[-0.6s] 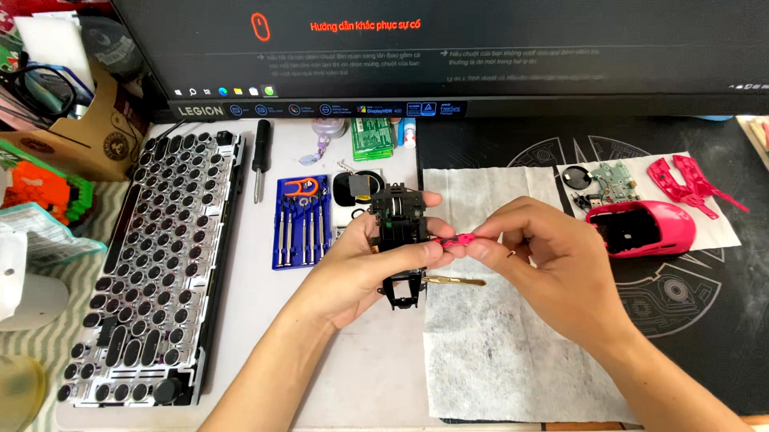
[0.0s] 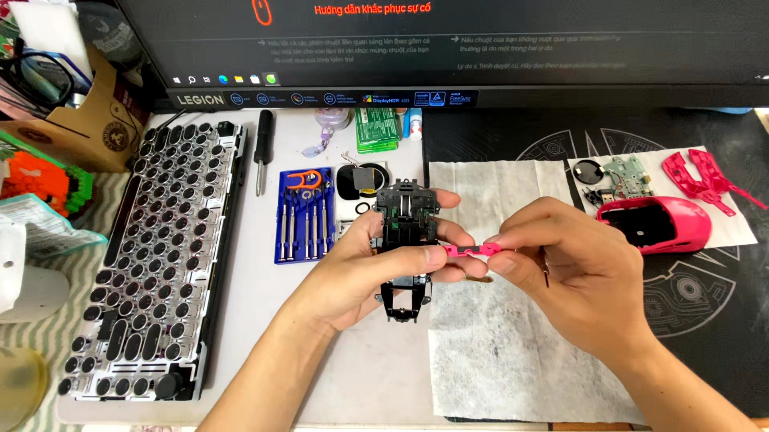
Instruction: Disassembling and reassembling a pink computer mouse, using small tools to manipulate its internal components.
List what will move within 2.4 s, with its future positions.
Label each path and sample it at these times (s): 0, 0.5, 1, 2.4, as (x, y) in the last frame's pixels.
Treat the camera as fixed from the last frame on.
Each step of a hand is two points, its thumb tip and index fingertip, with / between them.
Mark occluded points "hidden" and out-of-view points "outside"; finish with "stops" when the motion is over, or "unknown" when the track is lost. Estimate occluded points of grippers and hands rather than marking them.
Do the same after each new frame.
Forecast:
small pink mouse button piece: (471, 250) (468, 245) (470, 236) (466, 223)
thin precision screwdriver: (544, 269) (547, 276) (553, 298) hidden
left hand: (445, 251)/(459, 204) (446, 257)/(458, 199) (471, 258)/(460, 200) (457, 227)/(450, 202)
right hand: (495, 259)/(495, 247) (488, 258)/(498, 250) (491, 260)/(502, 255) (489, 233)/(484, 237)

